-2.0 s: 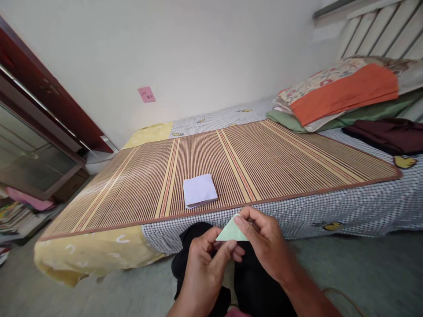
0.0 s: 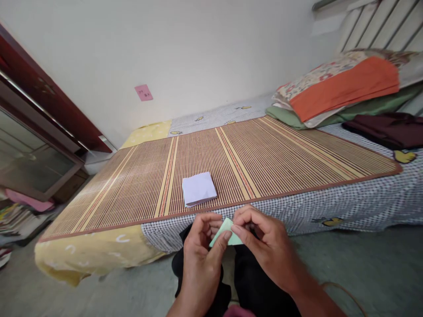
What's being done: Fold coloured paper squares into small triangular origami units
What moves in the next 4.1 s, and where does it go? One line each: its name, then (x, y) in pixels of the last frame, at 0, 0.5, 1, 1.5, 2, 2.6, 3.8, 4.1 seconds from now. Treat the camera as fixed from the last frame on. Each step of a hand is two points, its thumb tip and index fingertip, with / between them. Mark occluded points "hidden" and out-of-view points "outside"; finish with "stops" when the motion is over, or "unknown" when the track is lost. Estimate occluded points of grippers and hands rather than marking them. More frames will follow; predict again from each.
left hand: (229, 228)/(222, 221) (227, 226)/(226, 233) (226, 224)/(220, 226) (232, 227)/(226, 230) (228, 224)/(225, 233) (231, 228)/(229, 236) (218, 223)/(215, 230) (217, 221)/(214, 227)
right hand: (234, 224)/(237, 235) (232, 226)/(238, 236) (232, 225)/(237, 235) (231, 225)/(238, 234) (237, 224)/(235, 229) (237, 226)/(231, 230) (245, 228)/(247, 247) (248, 225)/(244, 228)

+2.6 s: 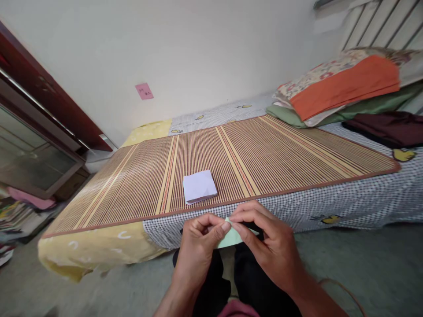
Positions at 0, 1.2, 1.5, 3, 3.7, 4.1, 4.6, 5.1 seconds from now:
light green folded paper: (229, 235) (226, 229) (228, 227) (235, 238) (232, 230) (227, 226) (237, 231) (235, 228)
left hand: (232, 223)/(229, 231) (219, 218)/(216, 225) (217, 216)/(215, 222) (235, 229)/(240, 233) (225, 220)/(224, 230) (221, 215)/(218, 221) (227, 221)/(223, 232) (224, 220)/(222, 231)
right hand: (237, 221)/(231, 225) (245, 223)/(247, 241) (248, 220)/(244, 223) (245, 229)/(234, 232) (236, 225)/(243, 242) (243, 218)/(240, 222) (241, 218)/(251, 242) (243, 223)/(248, 246)

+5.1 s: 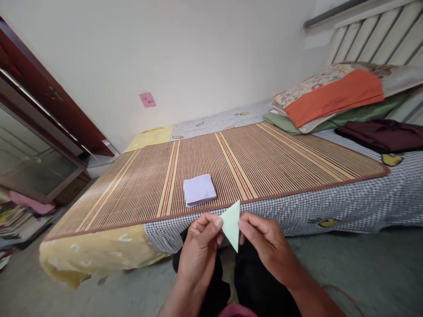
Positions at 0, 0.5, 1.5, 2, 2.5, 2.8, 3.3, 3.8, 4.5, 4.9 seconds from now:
light green folded paper: (232, 225) (231, 223) (239, 233) (243, 234) (245, 233) (236, 231) (234, 237) (231, 232) (232, 236) (234, 237)
left hand: (222, 218)/(220, 228) (226, 216)/(221, 222) (232, 221)/(240, 227) (231, 225)/(236, 240) (228, 223)/(234, 244) (227, 225)/(237, 224) (234, 224)/(241, 227) (227, 223)/(228, 215) (226, 223)/(227, 229) (230, 225)/(233, 235)
right hand: (239, 220)/(244, 242) (238, 224)/(234, 228) (241, 226)/(232, 223) (232, 229)/(234, 230) (230, 229)/(232, 228) (241, 224)/(230, 216) (235, 226)/(229, 230) (244, 221)/(234, 218) (231, 222)/(232, 229) (234, 224)/(233, 228)

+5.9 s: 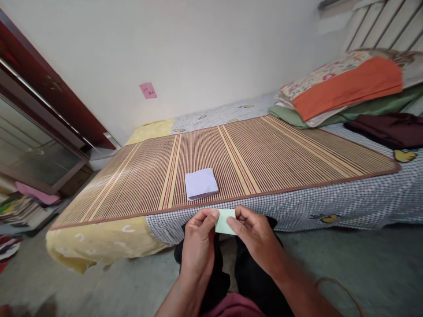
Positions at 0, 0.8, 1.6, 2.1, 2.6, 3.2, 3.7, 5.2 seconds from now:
light green folded paper: (225, 221) (224, 212) (216, 213) (205, 171) (203, 153) (201, 150) (198, 150) (198, 152)
left hand: (220, 209)/(218, 215) (220, 209)/(214, 210) (210, 204)/(207, 205) (202, 164)/(201, 167) (200, 145)/(201, 150) (198, 147)/(195, 146) (195, 150)/(195, 149) (196, 148)/(198, 153)
right hand: (227, 219)/(234, 229) (238, 215)/(237, 224) (224, 211)/(232, 223) (210, 177)/(217, 182) (202, 150)/(206, 155) (201, 147)/(204, 153) (203, 148)/(201, 147) (198, 146)/(198, 149)

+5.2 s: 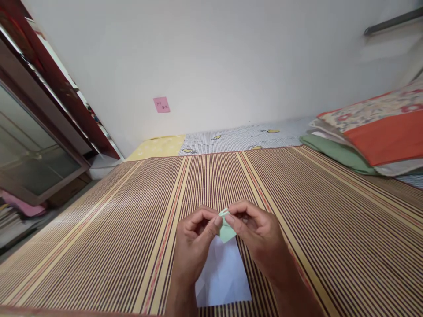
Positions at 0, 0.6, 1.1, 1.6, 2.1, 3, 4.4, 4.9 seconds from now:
light green folded paper: (226, 226) (226, 228) (229, 231) (230, 230) (231, 226) (228, 220) (236, 220) (234, 218)
left hand: (222, 218)/(224, 226) (225, 221)/(226, 226) (228, 223)/(228, 231) (226, 220)/(224, 228) (232, 222)/(229, 217) (233, 218)/(229, 234) (230, 215)/(236, 217) (224, 211)/(237, 214)
right hand: (227, 214)/(226, 218) (227, 221)/(222, 217) (230, 218)/(234, 225) (233, 216)/(236, 223) (235, 215)/(236, 208) (236, 212)/(234, 221) (243, 210)/(239, 217) (244, 209)/(239, 215)

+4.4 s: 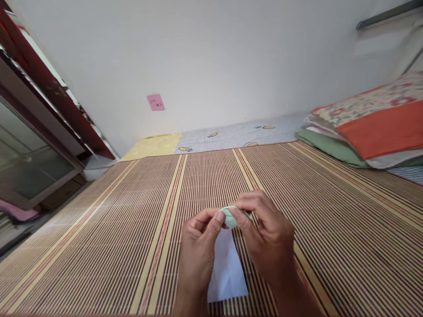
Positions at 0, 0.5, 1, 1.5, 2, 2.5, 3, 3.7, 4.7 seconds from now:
light green folded paper: (230, 217) (228, 215) (226, 216) (228, 216) (220, 215) (218, 219) (217, 217) (236, 232) (226, 211)
left hand: (225, 212)/(231, 214) (218, 208)/(231, 210) (221, 211)/(232, 212) (226, 212)/(232, 217) (219, 209)/(220, 220) (221, 216)/(217, 220) (219, 212)/(216, 218) (230, 225)/(228, 233) (218, 209)/(220, 213)
right hand: (237, 206)/(233, 213) (238, 206)/(232, 211) (234, 209)/(234, 218) (236, 207)/(235, 216) (230, 208)/(231, 219) (226, 215)/(234, 233) (229, 211)/(233, 232) (231, 214)/(237, 228) (234, 210)/(225, 213)

